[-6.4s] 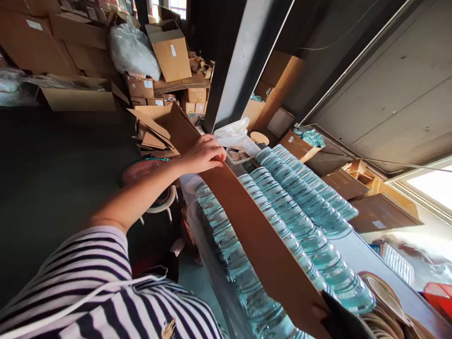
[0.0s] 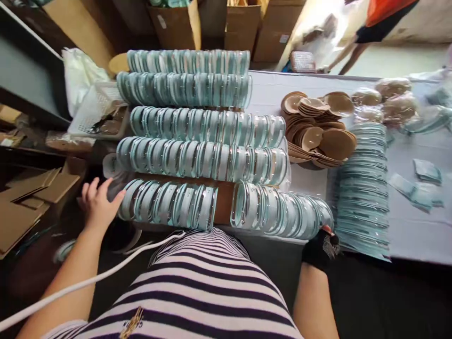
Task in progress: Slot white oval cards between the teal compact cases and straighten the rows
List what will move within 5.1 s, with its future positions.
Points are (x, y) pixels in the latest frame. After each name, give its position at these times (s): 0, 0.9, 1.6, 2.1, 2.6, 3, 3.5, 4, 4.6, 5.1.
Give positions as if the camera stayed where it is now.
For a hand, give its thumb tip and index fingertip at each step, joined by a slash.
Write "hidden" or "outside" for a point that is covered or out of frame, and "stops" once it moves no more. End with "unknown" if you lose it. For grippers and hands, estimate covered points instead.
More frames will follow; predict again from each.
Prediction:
row of teal compact cases with white cards: (230, 207) (186, 204) (157, 203) (171, 202) (176, 205) (179, 207) (180, 204) (184, 203) stops
left hand: (128, 189)/(122, 178) (97, 192)/(111, 177) (117, 182)/(129, 170) (118, 183)/(123, 170) (132, 195)/(139, 183) (130, 196)/(138, 184) (149, 204)/(154, 183) (153, 207)/(159, 184) (167, 208)/(172, 184) (166, 206)/(171, 183)
right hand: (326, 226)/(325, 235) (253, 213)/(266, 208) (120, 184)/(129, 183) (131, 219)/(139, 218) (138, 185)/(145, 182) (143, 216)/(152, 213) (153, 190)/(159, 187) (168, 205)/(177, 201) (176, 193)/(184, 191) (168, 182)/(176, 184)

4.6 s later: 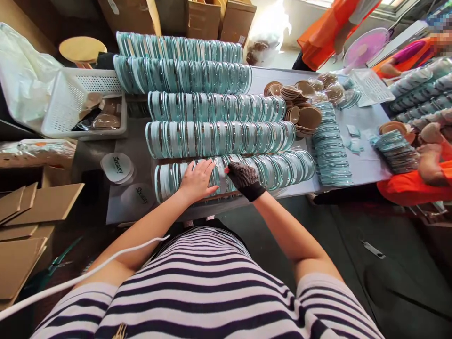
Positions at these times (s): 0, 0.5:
right hand: (226, 168)/(226, 168) (215, 161)/(218, 164)

